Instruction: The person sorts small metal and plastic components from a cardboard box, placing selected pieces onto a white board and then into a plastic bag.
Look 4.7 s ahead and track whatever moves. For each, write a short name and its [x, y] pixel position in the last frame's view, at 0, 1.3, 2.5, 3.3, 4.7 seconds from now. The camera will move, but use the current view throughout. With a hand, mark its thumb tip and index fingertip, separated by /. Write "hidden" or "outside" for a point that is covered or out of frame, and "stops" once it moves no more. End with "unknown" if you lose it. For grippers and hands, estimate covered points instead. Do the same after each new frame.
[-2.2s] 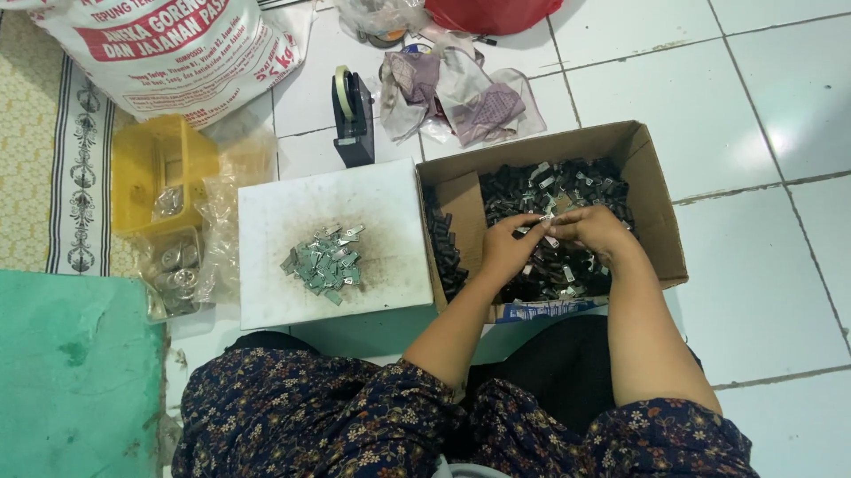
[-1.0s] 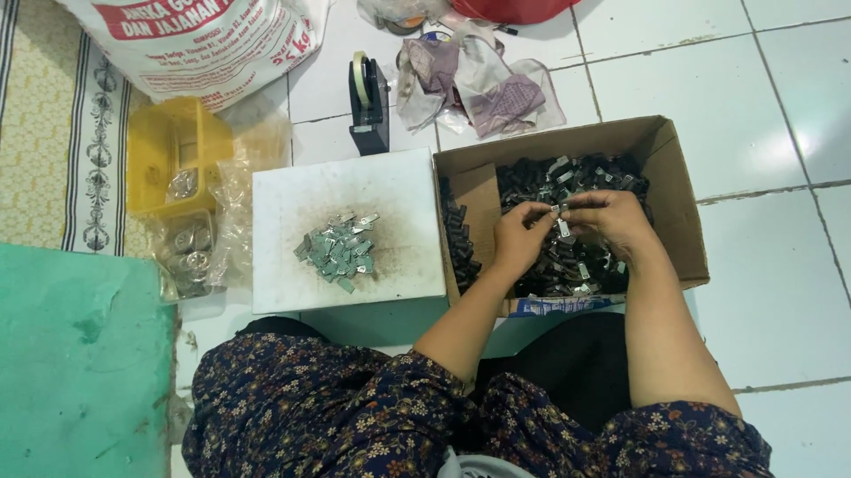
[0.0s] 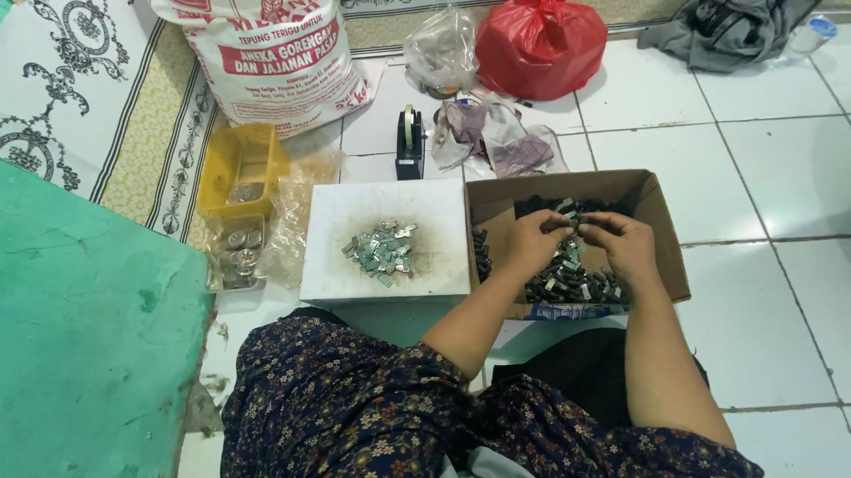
left hand: [566, 232]/[566, 224] [357, 252]/[356, 243] [569, 256]/[575, 247] [560, 262]/[558, 257] [558, 249]/[559, 241]
right hand: [580, 231]/[585, 219] [403, 247]/[402, 233] [610, 268]/[609, 254] [578, 268]/[576, 261] [573, 257]/[575, 246]

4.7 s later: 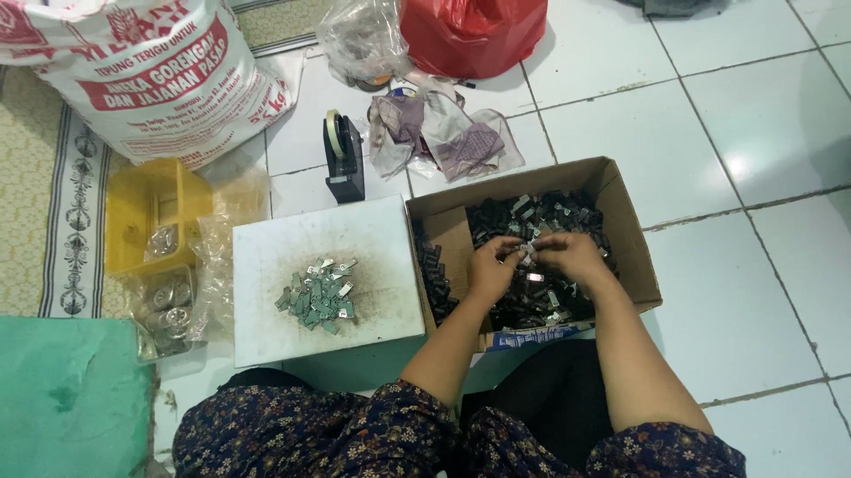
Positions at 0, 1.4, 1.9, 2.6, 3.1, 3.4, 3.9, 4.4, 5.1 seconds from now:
few small metal pieces: [528, 248] [319, 298] hidden hidden hidden hidden hidden hidden hidden
left hand: [518, 254]/[518, 243] [316, 312]/[308, 301] [299, 315]/[291, 302] [311, 317]/[310, 302] [473, 292]/[480, 280] [511, 279]/[514, 266] [510, 258]/[511, 254] [515, 253]/[503, 250] [514, 250]/[510, 239]
right hand: [535, 258]/[538, 244] [335, 301]/[331, 289] [344, 295]/[334, 280] [365, 294]/[354, 282] [515, 268]/[513, 256] [569, 264]/[573, 254] [538, 259]/[538, 250] [529, 258]/[534, 248] [529, 258]/[535, 250]

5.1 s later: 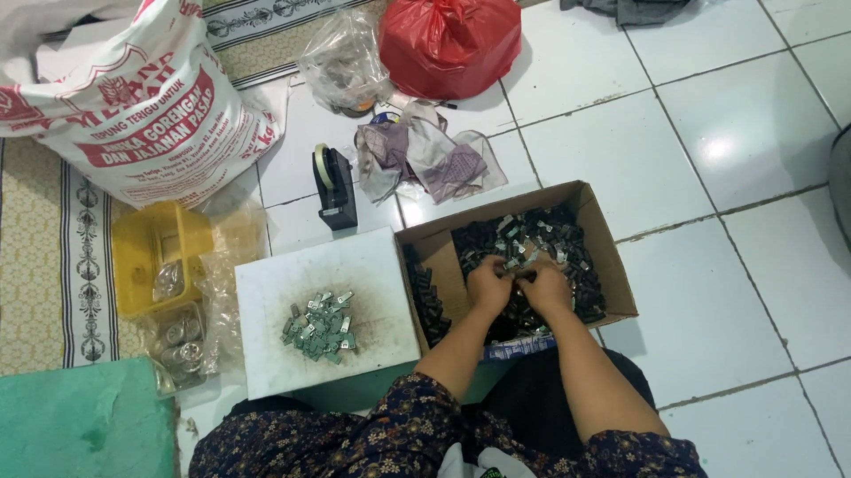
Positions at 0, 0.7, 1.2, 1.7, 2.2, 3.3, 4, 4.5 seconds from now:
few small metal pieces: [513, 270] [511, 272] [514, 273] [523, 268] [517, 281] [497, 297] [491, 289] [398, 337]
left hand: [508, 276]/[503, 264] [499, 279]/[502, 266] [508, 288]/[512, 273] [517, 284]/[515, 267] [517, 288]/[519, 278] [498, 307]/[500, 292] [494, 300]/[489, 285] [391, 348]/[388, 334]
right hand: [523, 282]/[528, 273] [520, 285]/[522, 272] [518, 288]/[519, 276] [523, 274]/[530, 261] [541, 286]/[549, 285] [536, 276]/[537, 274] [526, 282]/[533, 276] [406, 339]/[408, 328]

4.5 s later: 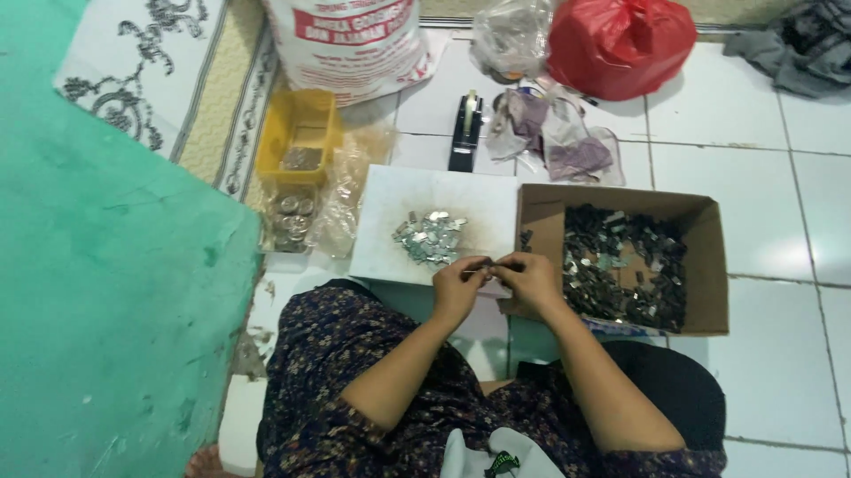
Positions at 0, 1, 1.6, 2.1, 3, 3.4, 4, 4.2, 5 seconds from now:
left hand: [483, 273]/[484, 260] [418, 263]/[419, 238] [427, 262]/[428, 241] [482, 247]/[488, 230] [605, 262]/[607, 250] [602, 268]/[598, 254] [598, 261]/[600, 256] [596, 260]/[599, 253] [608, 259]/[605, 255]
right hand: [493, 274]/[496, 267] [436, 253]/[429, 237] [438, 256]/[433, 241] [490, 236]/[486, 219] [658, 279]/[664, 269] [642, 268]/[642, 256] [626, 266]/[628, 259] [615, 270]/[617, 259] [613, 260]/[619, 252]

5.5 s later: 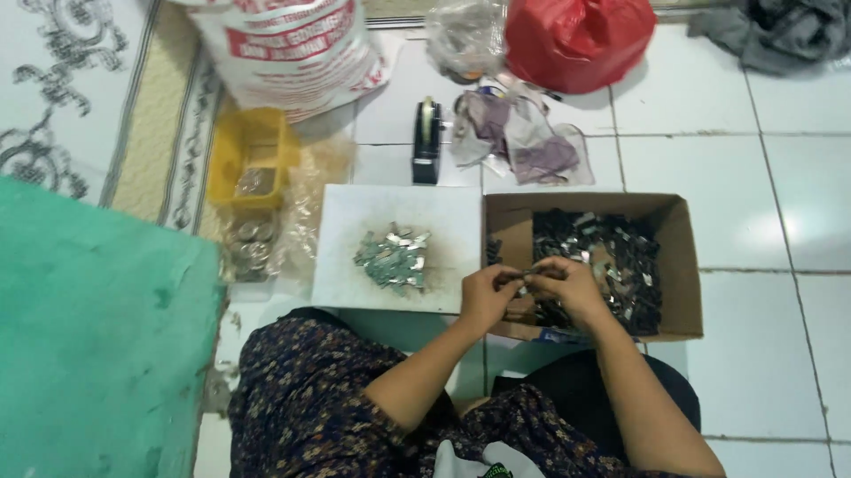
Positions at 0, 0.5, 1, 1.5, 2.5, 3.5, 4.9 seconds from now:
few small metal pieces: [525, 275] [389, 256] hidden hidden hidden hidden hidden
left hand: [517, 285]/[517, 275] [379, 272]/[378, 260] [373, 276]/[380, 262] [364, 271]/[368, 254] [568, 288]/[570, 282] [576, 264]/[575, 263] [374, 274]/[369, 261]
right hand: [529, 281]/[533, 268] [400, 264]/[398, 250] [399, 266]/[390, 256] [424, 252]/[417, 242] [611, 297]/[613, 289] [607, 273]/[609, 264] [395, 263]/[396, 253]

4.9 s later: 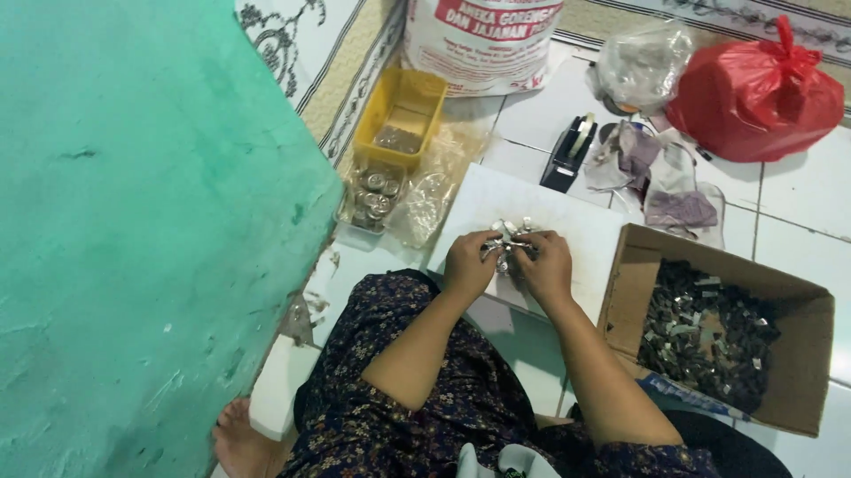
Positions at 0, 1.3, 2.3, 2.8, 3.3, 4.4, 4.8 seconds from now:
pile of small silver metal plates: [508, 243] [521, 255] [521, 255] [521, 255] [521, 255] [512, 250] [521, 245]
small clear plastic bag: hidden [443, 186] [420, 196] [419, 200] [442, 214] [459, 227] [466, 234]
left hand: [498, 252]/[499, 238] [453, 215]/[444, 213] [412, 230]/[413, 229] [387, 228]/[377, 219] [436, 255]/[416, 221] [458, 239]/[459, 219] [500, 260]/[498, 243]
right hand: [516, 250]/[517, 241] [503, 236]/[510, 221] [426, 231]/[425, 230] [407, 239]/[403, 228] [459, 251]/[464, 224] [510, 262]/[534, 223] [527, 264]/[532, 240]

